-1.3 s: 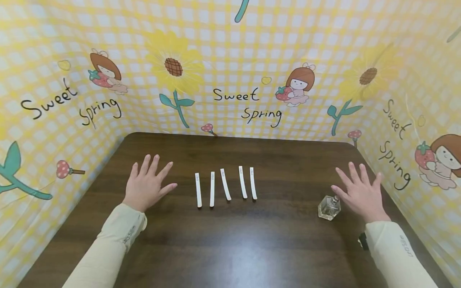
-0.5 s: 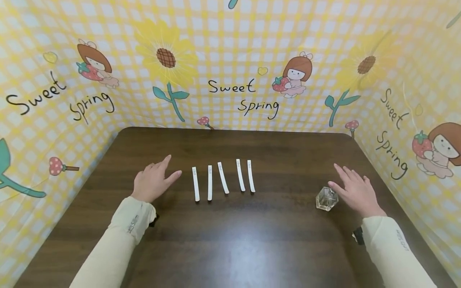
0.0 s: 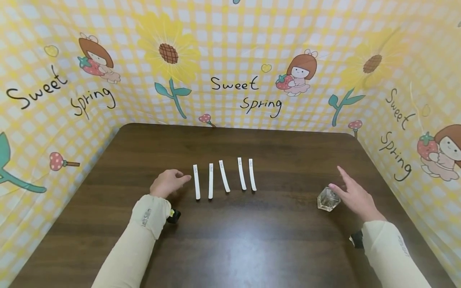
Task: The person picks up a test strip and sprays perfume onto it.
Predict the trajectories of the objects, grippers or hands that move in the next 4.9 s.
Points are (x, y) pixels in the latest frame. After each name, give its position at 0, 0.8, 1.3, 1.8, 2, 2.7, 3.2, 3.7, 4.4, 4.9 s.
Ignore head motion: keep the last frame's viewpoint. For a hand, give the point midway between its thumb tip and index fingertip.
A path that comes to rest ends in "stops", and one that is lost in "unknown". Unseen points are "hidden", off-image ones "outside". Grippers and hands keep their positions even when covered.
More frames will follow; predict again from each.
glass perfume bottle: (328, 199) (329, 198) (328, 199) (329, 198) (329, 198) (331, 184) (323, 173) (297, 170) (272, 165) (263, 166)
white paper test strip: (197, 182) (197, 182) (197, 181) (201, 181) (201, 180) (199, 167) (211, 167) (221, 168) (226, 168) (226, 168)
left hand: (180, 176) (188, 192) (190, 194) (188, 196) (187, 196) (189, 183) (199, 183) (208, 185) (214, 185) (215, 185)
right hand: (324, 173) (319, 187) (319, 191) (318, 196) (319, 198) (320, 180) (315, 167) (287, 161) (255, 156) (249, 158)

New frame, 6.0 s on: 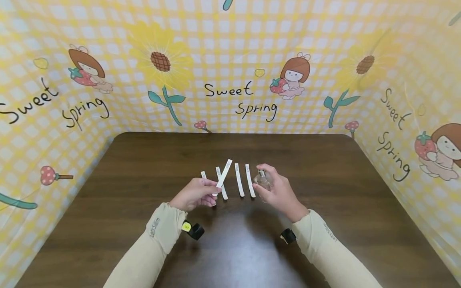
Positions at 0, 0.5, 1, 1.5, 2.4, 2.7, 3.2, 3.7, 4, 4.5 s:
glass perfume bottle: (262, 181) (265, 184) (278, 178) (296, 175) (311, 176) (309, 178) (309, 179) (309, 180) (312, 181) (315, 182)
white paper test strip: (223, 177) (219, 173) (208, 171) (187, 175) (176, 181) (177, 184) stops
left hand: (215, 189) (213, 184) (201, 180) (182, 183) (172, 187) (173, 190) (171, 191) (167, 195) (166, 195) (186, 194)
right hand: (248, 177) (250, 179) (264, 172) (282, 168) (297, 169) (296, 171) (295, 172) (296, 173) (298, 173) (301, 174)

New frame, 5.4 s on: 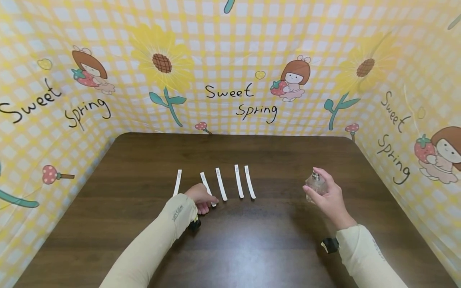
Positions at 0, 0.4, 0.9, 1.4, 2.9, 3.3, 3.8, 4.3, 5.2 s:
glass perfume bottle: (316, 186) (315, 187) (312, 186) (307, 186) (269, 180) (262, 182) (253, 188) (253, 187) (266, 183)
white paper test strip: (207, 187) (217, 187) (214, 180) (217, 176) (232, 181) (231, 180) (233, 179) (233, 178) (213, 175)
left hand: (206, 204) (205, 205) (202, 197) (206, 194) (218, 199) (217, 196) (220, 196) (220, 196) (206, 189)
right hand: (301, 179) (300, 179) (297, 179) (292, 180) (255, 176) (248, 178) (238, 185) (239, 184) (251, 179)

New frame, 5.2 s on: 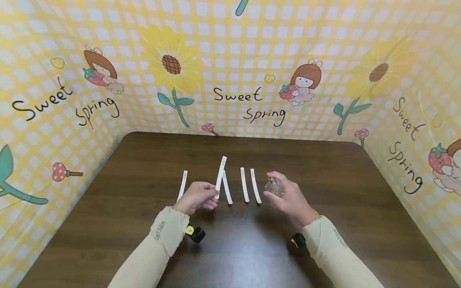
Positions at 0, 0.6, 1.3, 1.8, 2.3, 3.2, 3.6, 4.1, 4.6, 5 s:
glass perfume bottle: (274, 188) (280, 186) (283, 190) (284, 191) (283, 192) (288, 190) (288, 190) (289, 190) (293, 190) (294, 190)
white paper test strip: (220, 177) (204, 178) (200, 184) stops
left hand: (212, 192) (198, 191) (194, 193) (193, 193) (193, 194) (192, 194) (192, 196) (196, 195) (215, 195) (222, 201)
right hand: (259, 184) (265, 183) (267, 186) (269, 188) (268, 188) (272, 186) (272, 186) (273, 186) (277, 186) (278, 186)

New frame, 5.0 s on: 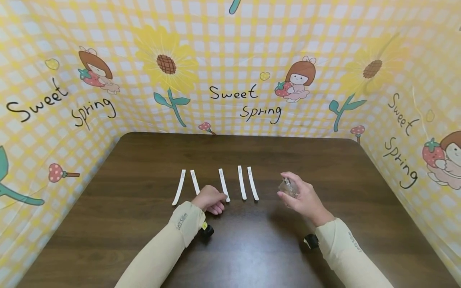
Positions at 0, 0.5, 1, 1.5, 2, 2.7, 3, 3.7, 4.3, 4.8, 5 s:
glass perfume bottle: (288, 188) (289, 188) (290, 189) (290, 188) (289, 189) (282, 190) (280, 190) (277, 189) (266, 197) (265, 195) (269, 193)
white paper test strip: (224, 185) (224, 185) (227, 183) (230, 185) (232, 184) (239, 185) (238, 187) (237, 188) (242, 186) (243, 184) (238, 180)
right hand: (272, 184) (274, 184) (274, 185) (274, 185) (273, 186) (266, 187) (266, 186) (260, 186) (250, 193) (250, 192) (253, 190)

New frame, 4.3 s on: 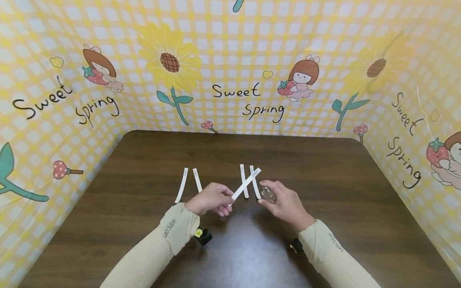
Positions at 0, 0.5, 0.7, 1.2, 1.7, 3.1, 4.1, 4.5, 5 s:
glass perfume bottle: (268, 195) (268, 193) (272, 192) (279, 189) (287, 187) (295, 186) (299, 188) (299, 189) (294, 188)
white paper test strip: (245, 185) (246, 182) (241, 179) (227, 178) (218, 178) stops
white paper test strip: (243, 180) (243, 180) (243, 180) (243, 180) (243, 180) (243, 180) (245, 178) (242, 178) (242, 170)
left hand: (226, 200) (228, 198) (226, 194) (218, 190) (212, 186) (231, 186) (240, 195) (236, 194) (234, 186)
right hand: (253, 192) (252, 190) (256, 188) (270, 188) (275, 183) (285, 179) (290, 180) (285, 180) (283, 179)

